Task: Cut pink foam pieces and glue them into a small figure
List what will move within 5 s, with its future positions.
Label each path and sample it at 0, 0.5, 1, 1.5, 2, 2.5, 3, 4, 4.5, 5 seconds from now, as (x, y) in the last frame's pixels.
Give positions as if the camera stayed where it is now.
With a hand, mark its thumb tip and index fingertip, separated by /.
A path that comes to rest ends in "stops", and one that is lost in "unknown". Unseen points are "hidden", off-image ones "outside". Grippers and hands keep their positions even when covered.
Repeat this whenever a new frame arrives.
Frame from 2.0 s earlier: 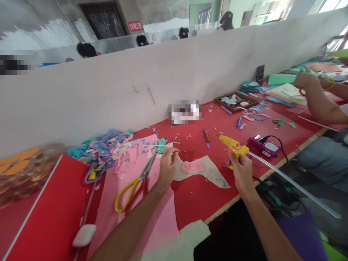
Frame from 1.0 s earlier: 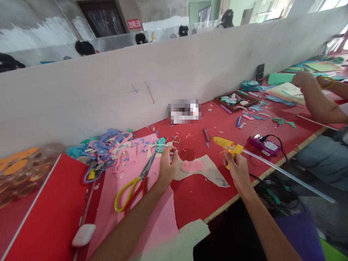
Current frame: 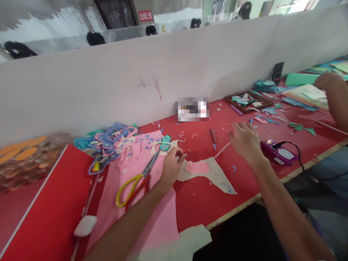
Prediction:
left hand: (185, 154)/(182, 155) (184, 154)/(184, 157) (183, 153)/(178, 162) (177, 146)/(175, 158) (166, 138)/(158, 142) (177, 149)/(180, 145) (190, 158)/(186, 155) (181, 151)/(181, 155) (175, 147)/(175, 151) (173, 146)/(173, 150)
right hand: (229, 131)/(230, 127) (198, 139)/(193, 141) (186, 157)/(186, 156) (200, 133)/(199, 135) (195, 145)/(195, 145) (192, 160)/(195, 160) (190, 150)/(190, 151) (190, 149)/(191, 150) (190, 148)/(192, 151) (191, 146)/(192, 147)

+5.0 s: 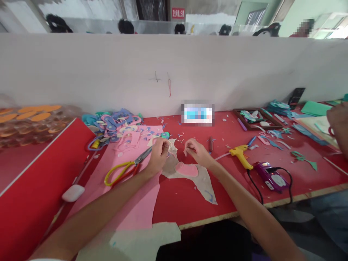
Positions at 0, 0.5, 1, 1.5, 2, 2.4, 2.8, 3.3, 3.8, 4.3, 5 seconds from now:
thin pale pink foam strip: (158, 138) (158, 136) (160, 137) (164, 139) stops
left hand: (169, 143)/(168, 147) (162, 139)/(161, 143) (167, 141)/(165, 144) (184, 165)/(182, 166) (182, 161)/(182, 162) (182, 158)/(181, 159) (183, 159)/(182, 160) (180, 156)/(178, 154) (183, 159)/(184, 153) (176, 149)/(172, 158) (176, 150)/(170, 159)
right hand: (186, 148)/(187, 149) (193, 141)/(192, 142) (197, 139)/(197, 139) (188, 149)/(187, 146) (191, 148)/(187, 147) (195, 145)/(191, 143) (202, 137)/(197, 135) (199, 140)/(193, 140) (195, 148)/(187, 150) (192, 146)/(187, 148) (196, 138)/(193, 141)

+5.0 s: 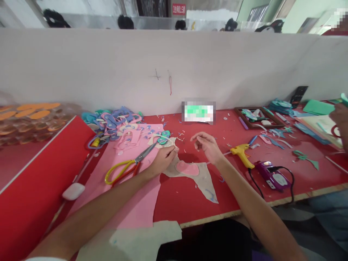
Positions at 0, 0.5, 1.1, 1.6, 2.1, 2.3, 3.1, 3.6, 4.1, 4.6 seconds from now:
left hand: (177, 148)/(170, 158) (176, 148)/(177, 151) (176, 150)/(173, 156) (176, 148)/(176, 151) (176, 147)/(170, 157) (175, 147)/(174, 152) (176, 146)/(171, 156) (176, 147)/(178, 152) (178, 150)/(172, 156) (175, 146)/(174, 155)
right hand: (197, 137)/(194, 139) (196, 138)/(193, 142) (195, 139)/(193, 143) (195, 139)/(193, 143) (194, 139)/(193, 144) (194, 139)/(193, 143) (193, 140)/(191, 144) (183, 155)/(178, 146) (201, 146)/(194, 138) (199, 143)/(195, 136)

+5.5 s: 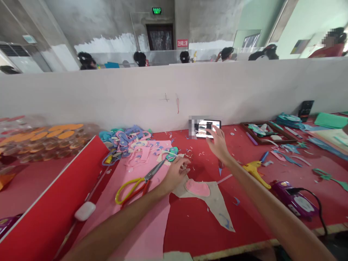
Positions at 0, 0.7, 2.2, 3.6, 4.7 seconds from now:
left hand: (188, 167)/(187, 167) (183, 165)/(188, 165) (183, 166)/(188, 166) (183, 166)/(188, 166) (195, 187)/(194, 179)
right hand: (208, 137)/(205, 130) (202, 129)/(203, 123) (205, 129)/(212, 123) (200, 126)/(203, 121) (189, 181)/(180, 166)

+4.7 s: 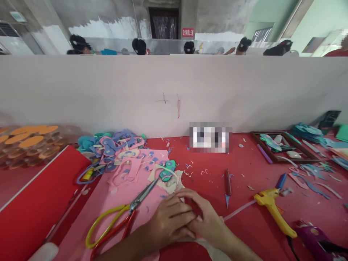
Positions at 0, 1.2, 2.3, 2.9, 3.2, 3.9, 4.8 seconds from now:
left hand: (197, 238)/(196, 217) (186, 214)/(192, 210) outside/(108, 249) outside/(112, 253) outside/(112, 247) outside/(110, 248) outside/(111, 249)
right hand: (189, 220)/(178, 197) (227, 182)/(216, 171) (256, 256)/(244, 231) outside/(247, 232) outside/(250, 232) outside/(255, 233) (252, 260)/(251, 230)

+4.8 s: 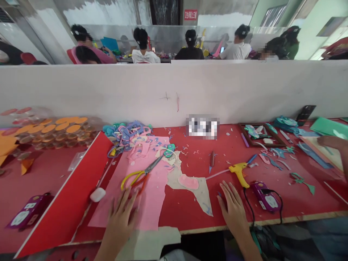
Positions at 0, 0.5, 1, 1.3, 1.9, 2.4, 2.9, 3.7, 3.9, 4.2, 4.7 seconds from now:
scissors with yellow and red handles: (145, 172) (145, 172) (145, 172) (145, 172) (145, 172) (145, 172) (145, 172) (146, 173) (149, 174) (154, 174) (156, 172)
small pink foam sheet with cutouts: (139, 152) (139, 152) (139, 152) (139, 152) (139, 152) (139, 152) (141, 152) (141, 133) (134, 135) (132, 135) (124, 133)
left hand: (137, 206)/(137, 189) (153, 158)/(157, 155) (157, 148)/(159, 144) (158, 148)/(158, 147) (157, 149)/(160, 147) (149, 147)/(152, 144) (148, 148)/(146, 141) (146, 135)/(145, 118) (143, 137)/(144, 118) (143, 137)/(147, 119) (139, 133)/(147, 123)
right hand: (219, 198)/(221, 184) (221, 198)/(223, 186) (222, 197)/(223, 186) (221, 197)/(224, 187) (221, 199)/(224, 187) (217, 161)/(215, 156) (208, 158)/(204, 155) (135, 204)/(134, 197) (143, 197)/(142, 191) (149, 191)/(149, 176) (156, 188)/(158, 181)

